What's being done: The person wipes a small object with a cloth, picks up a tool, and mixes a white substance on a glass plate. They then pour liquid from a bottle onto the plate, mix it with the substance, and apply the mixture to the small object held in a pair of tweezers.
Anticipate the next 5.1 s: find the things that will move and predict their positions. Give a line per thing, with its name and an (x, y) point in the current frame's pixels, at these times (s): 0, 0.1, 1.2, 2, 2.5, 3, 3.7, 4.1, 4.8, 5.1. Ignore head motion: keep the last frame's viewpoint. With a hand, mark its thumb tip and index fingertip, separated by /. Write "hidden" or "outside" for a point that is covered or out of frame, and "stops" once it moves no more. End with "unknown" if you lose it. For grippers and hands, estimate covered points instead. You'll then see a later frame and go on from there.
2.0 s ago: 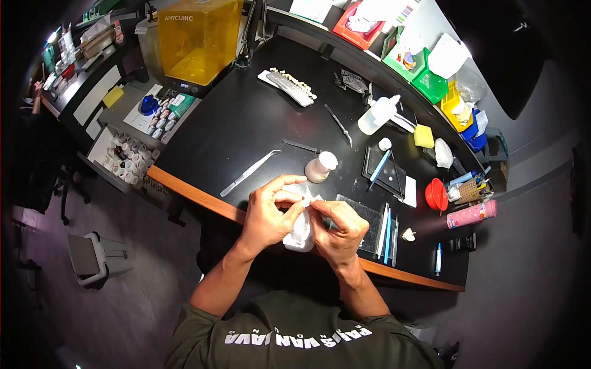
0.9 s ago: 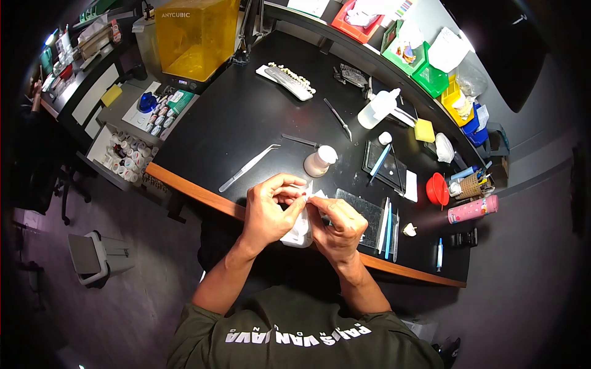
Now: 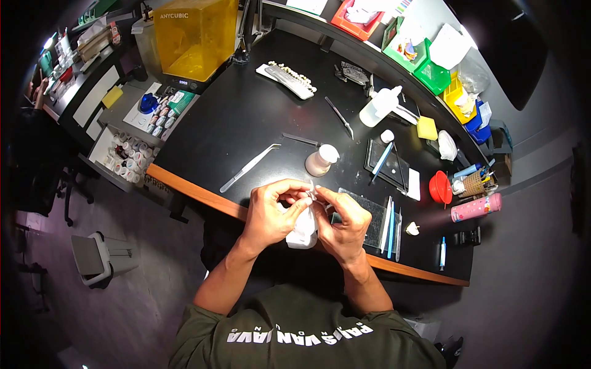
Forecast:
right hand: (315, 204)/(317, 190) (311, 206)/(313, 191) (317, 202)/(320, 187) (318, 207)/(313, 198) (319, 209)/(314, 200) (313, 206)/(313, 198) (312, 209)/(313, 204) (315, 202)/(317, 194) (319, 205)/(320, 197) (318, 209)/(320, 202)

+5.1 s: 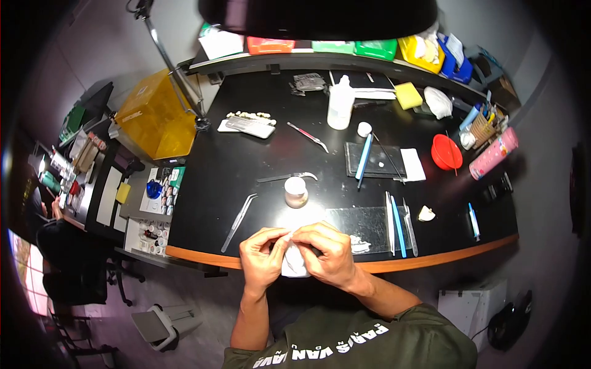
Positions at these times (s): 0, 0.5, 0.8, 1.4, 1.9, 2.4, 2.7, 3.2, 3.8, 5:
white tissue cloth: (294, 258) (303, 263) (300, 255) (296, 249) (297, 250) (302, 253) (305, 259) (305, 257) (307, 259) (313, 259)
right hand: (299, 243)/(295, 237) (303, 241)/(302, 234) (308, 236)/(304, 227) (304, 233)/(303, 228) (301, 234)/(304, 230) (298, 236)/(297, 231) (301, 237)/(301, 233) (300, 238)/(298, 235) (301, 239)/(302, 235) (306, 236)/(318, 236)

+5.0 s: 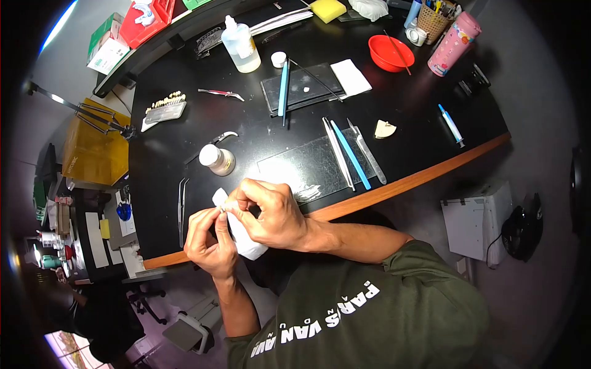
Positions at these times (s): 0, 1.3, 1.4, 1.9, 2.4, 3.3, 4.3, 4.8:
white tissue cloth: (242, 232) (201, 214) stops
tiny white dental crown: (223, 209) (220, 221) (216, 231) (196, 240) (204, 233) (217, 221) (233, 231) (241, 230)
curved metal tweezers with reddish sheen: (222, 93) (218, 93) (219, 92) (207, 80) (269, 166) (253, 197) (270, 216) (267, 220)
left hand: (222, 211)/(218, 208) (219, 226)/(215, 222) (215, 234)/(210, 231) (195, 245)/(194, 240) (202, 233)/(206, 227) (216, 225)/(214, 221) (233, 234)/(230, 226) (241, 236)/(237, 225)
right hand: (232, 206)/(244, 202) (231, 92)/(228, 85) (232, 94)/(227, 87) (230, 93)/(224, 82) (253, 140)/(249, 133) (256, 202)/(251, 193) (268, 222)/(271, 216) (264, 226)/(267, 220)

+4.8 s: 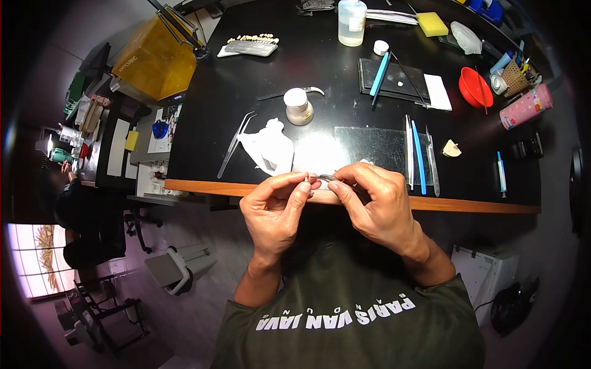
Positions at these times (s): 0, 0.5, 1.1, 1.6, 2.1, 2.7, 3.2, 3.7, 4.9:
tiny white dental crown: (307, 179) (307, 180) (308, 181) (312, 172) (313, 170) (320, 169) (309, 169) (307, 174) (316, 183)
left hand: (305, 185)/(305, 173) (306, 187)/(306, 175) (304, 187)/(305, 175) (308, 178)/(309, 165) (310, 175)/(309, 162) (315, 175)/(312, 160) (321, 178)/(321, 167) (314, 179)/(311, 161) (317, 187)/(320, 174)
right hand: (333, 183)/(339, 180) (331, 185)/(335, 178) (335, 190)/(335, 171) (339, 187)/(331, 162) (337, 185)/(330, 159) (338, 186)/(330, 154) (336, 185)/(333, 147) (335, 185)/(334, 149) (331, 186)/(347, 192)

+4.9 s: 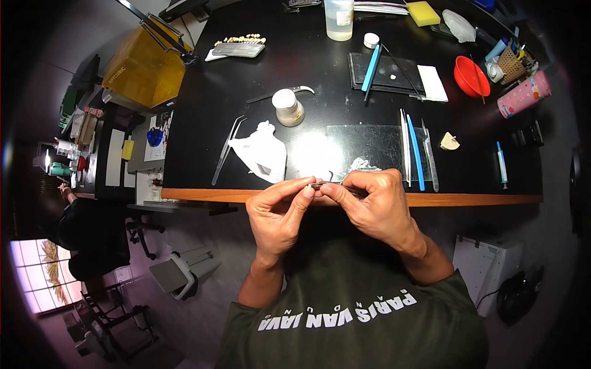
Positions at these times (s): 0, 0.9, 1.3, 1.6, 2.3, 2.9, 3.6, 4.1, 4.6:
curved metal tweezers with reddish sheen: (332, 186) (329, 185) (337, 187) (304, 175) (246, 155) (247, 162) (248, 170) stops
small powder jar with white flip lid: (288, 108) (288, 108) (288, 108) (288, 108) (288, 108) (294, 110) (309, 144) (308, 144) (310, 150)
blue-handled spatula: (416, 153) (416, 153) (416, 153) (416, 153) (416, 153) (420, 148) (420, 168) (405, 160) (359, 159)
left hand: (311, 191)/(312, 177) (313, 187)/(312, 169) (308, 177)/(324, 176) (280, 159)/(292, 166) (256, 149)/(248, 143) (301, 106)/(294, 89) (294, 118)/(278, 102) (311, 141)/(292, 123) (288, 120)/(284, 125)
right hand: (324, 189)/(342, 193) (334, 189)/(330, 193) (343, 199)/(340, 202) (415, 164)/(410, 160) (435, 159)/(433, 156) (421, 163)/(426, 160) (435, 178)/(418, 173) (398, 178)/(406, 170) (344, 164)/(348, 160)

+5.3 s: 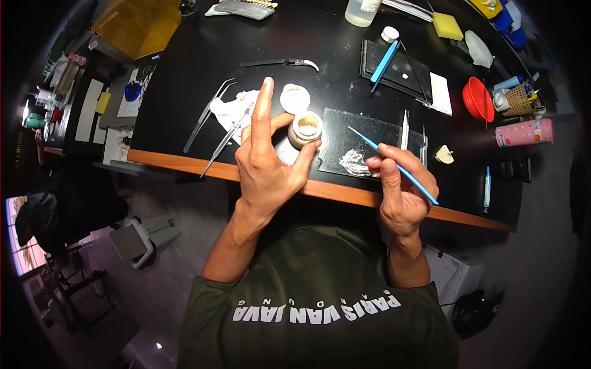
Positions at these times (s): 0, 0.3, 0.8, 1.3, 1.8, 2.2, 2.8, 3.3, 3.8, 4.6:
small powder jar with white flip lid: (305, 131) (333, 123) (364, 131) (376, 135) (377, 136) (345, 106) (327, 69) (329, 23) (331, 30) (331, 30)
blue-handled spatula: (395, 165) (468, 170) (466, 173) (466, 179) (464, 176) (441, 190) (412, 210) (425, 221) (437, 224) (439, 221)
translucent squeeze bottle: (363, 10) (363, 10) (363, 10) (363, 10) (363, 10) (363, 10) (363, 10) (363, 10) outside (282, 9)
left hand: (312, 141)/(267, 79) (327, 137)/(317, 74) (344, 139)/(371, 88) (358, 140)/(391, 107) (358, 137)/(392, 107) (343, 115)/(332, 62) (322, 73)/(323, 42) (328, 28)/(319, 1) (389, 3)/outside (297, 2)/outside
right hand: (381, 159)/(380, 148) (412, 163)/(409, 155) (408, 159)/(403, 153) (412, 164)/(406, 159) (416, 164)/(406, 160) (396, 180)/(395, 175) (377, 199)/(382, 194) (380, 200)/(385, 193) stops

